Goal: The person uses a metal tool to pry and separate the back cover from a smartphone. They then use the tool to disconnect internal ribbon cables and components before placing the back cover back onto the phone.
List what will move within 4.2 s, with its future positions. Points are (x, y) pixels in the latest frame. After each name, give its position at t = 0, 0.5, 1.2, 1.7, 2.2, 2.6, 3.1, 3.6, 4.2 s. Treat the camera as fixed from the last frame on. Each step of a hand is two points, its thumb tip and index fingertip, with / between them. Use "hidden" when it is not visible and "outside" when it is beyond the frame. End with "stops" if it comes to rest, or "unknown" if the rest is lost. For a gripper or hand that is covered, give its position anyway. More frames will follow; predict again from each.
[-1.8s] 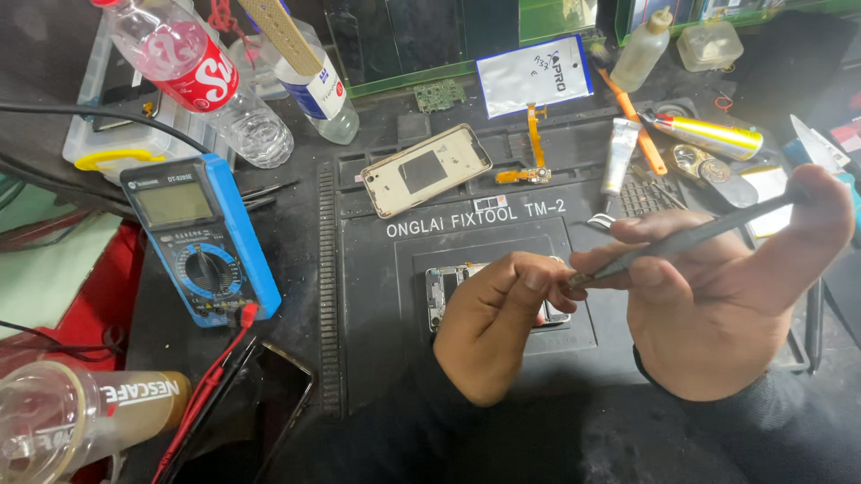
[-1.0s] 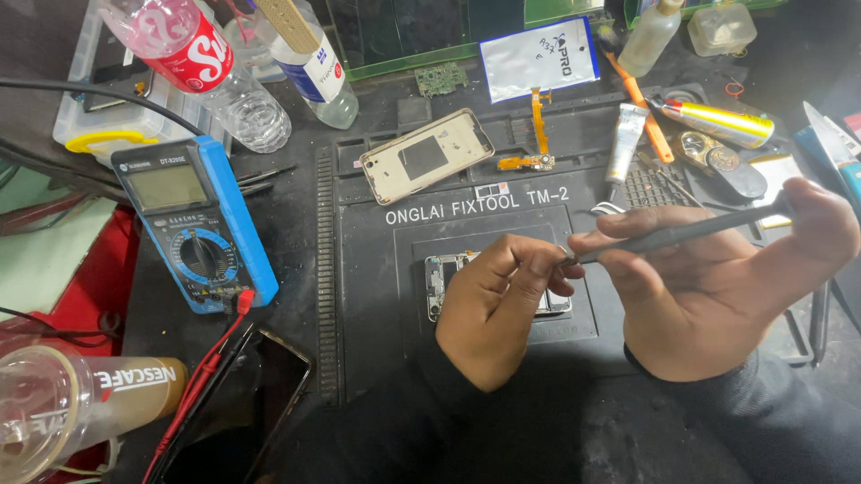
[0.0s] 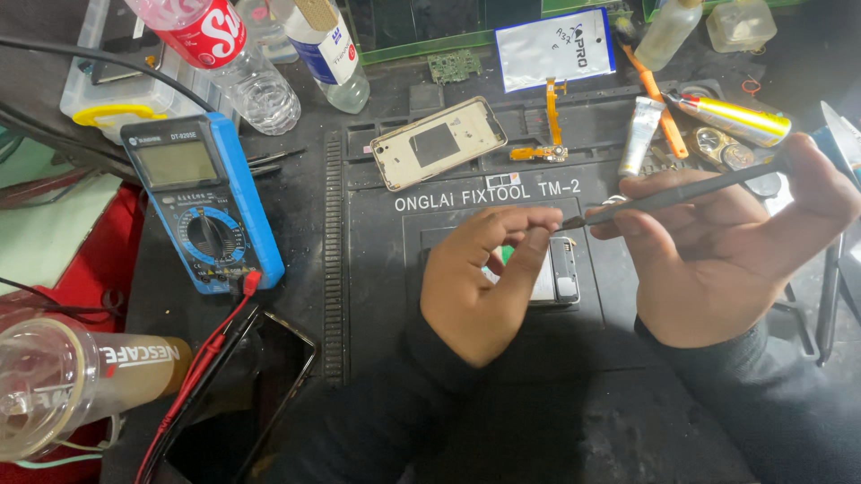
gray precision screwdriver: (675, 195) (603, 202) (552, 229) (498, 225) (448, 215) (446, 218) (422, 231) (418, 251) (434, 230)
left hand: (540, 231)/(560, 220) (459, 303)/(450, 250) (415, 289)/(417, 258) (430, 341)/(433, 296) (442, 338)/(430, 299) (451, 344)/(432, 298) (441, 351)/(427, 300) (457, 352)/(439, 294) (458, 353)/(438, 294)
right hand: (619, 195)/(778, 154) (568, 226)/(681, 164) (529, 239)/(603, 199) (482, 238)/(539, 193) (442, 230)/(469, 181) (442, 235)/(465, 185) (416, 244)/(421, 218) (411, 243)/(469, 220) (443, 236)/(450, 204)

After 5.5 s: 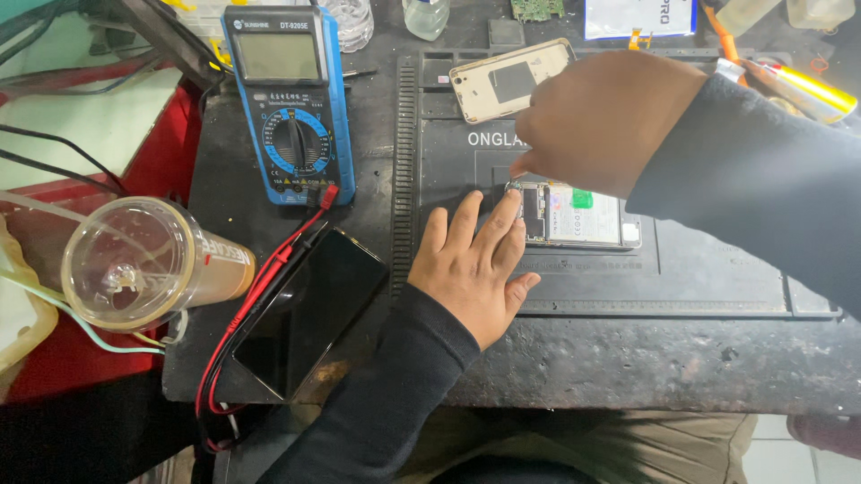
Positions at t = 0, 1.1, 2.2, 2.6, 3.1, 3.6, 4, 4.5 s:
gray precision screwdriver: (513, 177) hidden (630, 163) (672, 143) (673, 83) outside outside outside
opened smartphone with exposed battery: (573, 216) (573, 216) (596, 183) (606, 142) (474, 127) (463, 133) (481, 127) (518, 130)
left hand: (534, 277)/(517, 223) (533, 274)/(515, 225) (530, 69)/(522, 99) (572, 118)/(577, 56) (387, 76)/(432, 32) (377, 75)/(421, 42) (398, 57)/(450, 21) (431, 43)/(501, 11)
right hand: (520, 168)/(571, 145) (574, 99)/(629, 93) (610, 227)/(635, 156) (597, 196)/(682, 182) (715, 98)/(703, 121) outside (591, 16)/outside (598, 16)/outside

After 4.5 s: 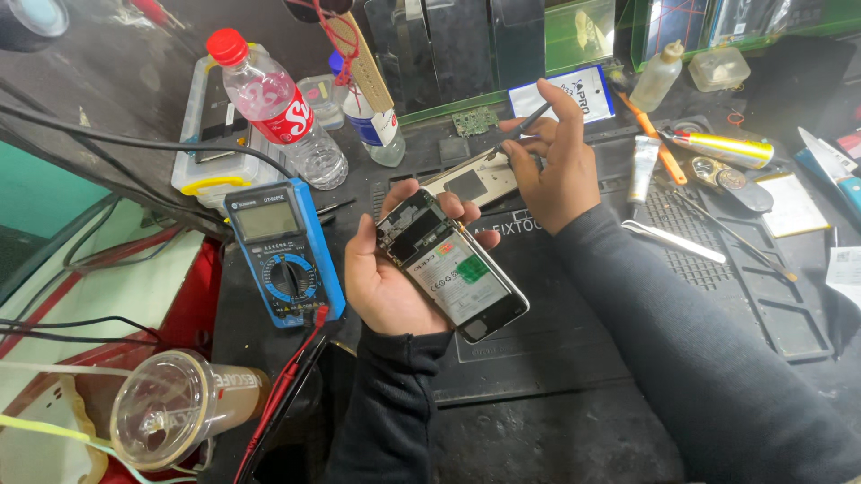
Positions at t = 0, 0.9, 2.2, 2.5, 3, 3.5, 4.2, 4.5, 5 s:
gray precision screwdriver: (522, 128) (509, 138) (622, 197) (624, 203) (634, 210) (641, 221) (650, 225) (636, 266) (627, 268)
opened smartphone with exposed battery: (449, 265) (431, 255) (550, 316) (551, 320) (551, 321) (552, 320) (551, 319) (564, 326) (568, 328)
left hand: (367, 220)/(414, 188) (353, 217)/(398, 179) (542, 241)/(563, 250) (544, 244)/(563, 249) (543, 246)/(562, 255) (546, 245)/(565, 252) (500, 253)/(567, 240) (511, 253)/(574, 234) (527, 268)/(586, 234)
right hand: (513, 147)/(539, 89) (504, 155)/(519, 103) (610, 221)/(676, 137) (609, 223)/(684, 145) (612, 229)/(700, 155) (612, 244)/(717, 173) (620, 237)/(728, 184) (728, 247)/(587, 257) (596, 277)/(695, 265)

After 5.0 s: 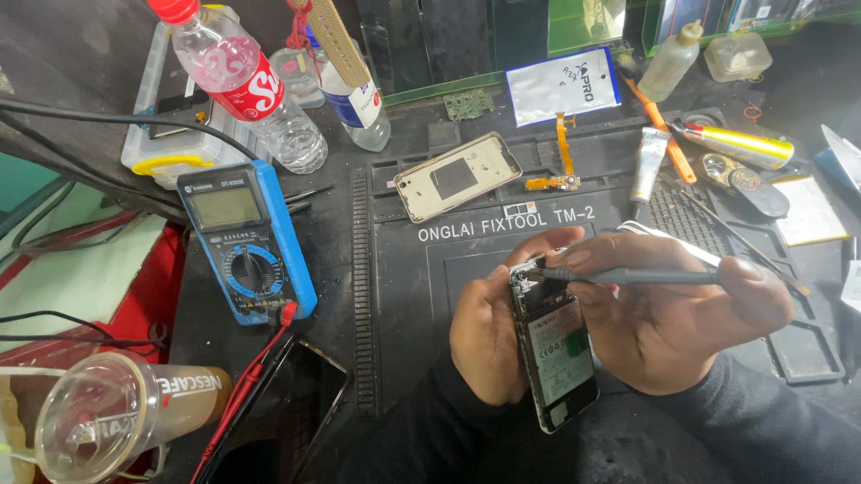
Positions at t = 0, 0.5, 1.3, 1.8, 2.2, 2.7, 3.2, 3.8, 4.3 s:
gray precision screwdriver: (626, 276) (598, 272) (569, 251) (570, 255) (575, 251) (576, 250) (562, 253) (562, 248) (627, 141)
opened smartphone with exposed battery: (554, 339) (520, 327) (487, 316) (487, 322) (498, 327) (497, 325) (493, 323) (495, 323) (400, 251)
left hand: (511, 268)/(579, 231) (491, 267)/(550, 223) (474, 243)/(511, 208) (473, 243)/(520, 214) (484, 238)/(532, 217) (480, 234)/(529, 217) (475, 234)/(524, 225) (471, 230)/(524, 217) (291, 198)/(357, 165)
right hand: (588, 282)/(712, 279) (608, 274)/(687, 251) (596, 264)/(593, 231) (577, 269)/(595, 243) (595, 256)/(612, 253) (587, 264)/(600, 231) (571, 270)/(582, 248) (573, 261)/(577, 237) (625, 144)/(613, 144)

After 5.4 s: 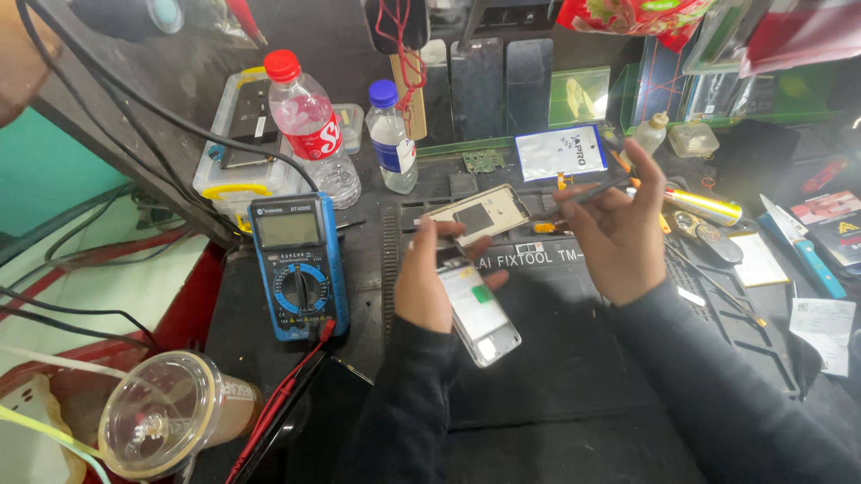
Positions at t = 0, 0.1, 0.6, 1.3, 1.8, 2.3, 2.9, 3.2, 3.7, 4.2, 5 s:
gray precision screwdriver: (587, 196) (607, 212) (608, 229) (608, 232) (616, 229) (642, 247) (640, 251) (638, 253) (638, 231) (614, 231) (622, 229)
opened smartphone with exposed battery: (468, 300) (504, 316) (551, 345) (548, 345) (546, 347) (547, 344) (548, 346) (548, 345) (543, 345) (530, 332) (541, 329)
left hand: (427, 221)/(456, 223) (490, 232)/(500, 228) (551, 267)/(562, 274) (548, 267)/(561, 276) (550, 270)/(558, 276) (546, 266)/(557, 276) (548, 265)/(559, 279) (548, 266)/(558, 278) (508, 254)/(556, 268) (497, 255)/(531, 245) (502, 259)/(539, 245)
right hand: (565, 209)/(626, 144) (599, 221)/(666, 154) (611, 231)/(643, 174) (606, 236)/(642, 174) (610, 235)/(650, 173) (615, 263)/(701, 213) (616, 261)/(700, 220) (612, 263)/(696, 225) (622, 240)/(700, 185) (613, 243)/(661, 176) (617, 245)/(677, 181)

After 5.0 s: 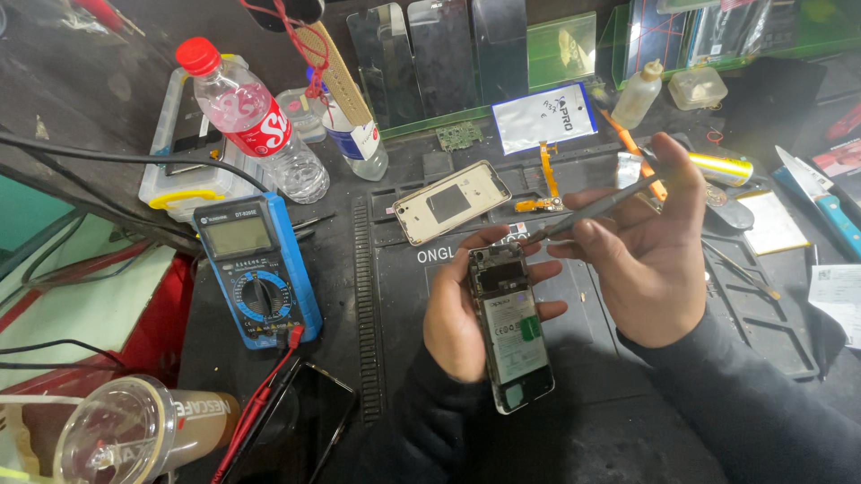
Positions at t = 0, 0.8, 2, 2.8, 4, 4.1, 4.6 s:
gray precision screwdriver: (592, 210) (594, 245) (564, 259) (551, 259) (551, 269) (552, 268) (595, 247)
opened smartphone with exposed battery: (511, 327) (533, 338) (496, 341) (494, 340) (498, 343) (498, 343) (462, 322)
left hand: (464, 252)/(507, 232) (492, 261)/(531, 241) (470, 259)/(515, 250) (462, 256)/(508, 251) (466, 258)/(514, 253) (466, 257)/(512, 252) (409, 242)/(454, 234)
right hand: (586, 229)/(654, 147) (566, 264)/(658, 201) (584, 261)/(596, 252) (565, 274)/(567, 249) (557, 282)/(562, 259) (555, 281)/(563, 258) (559, 247)/(582, 236)

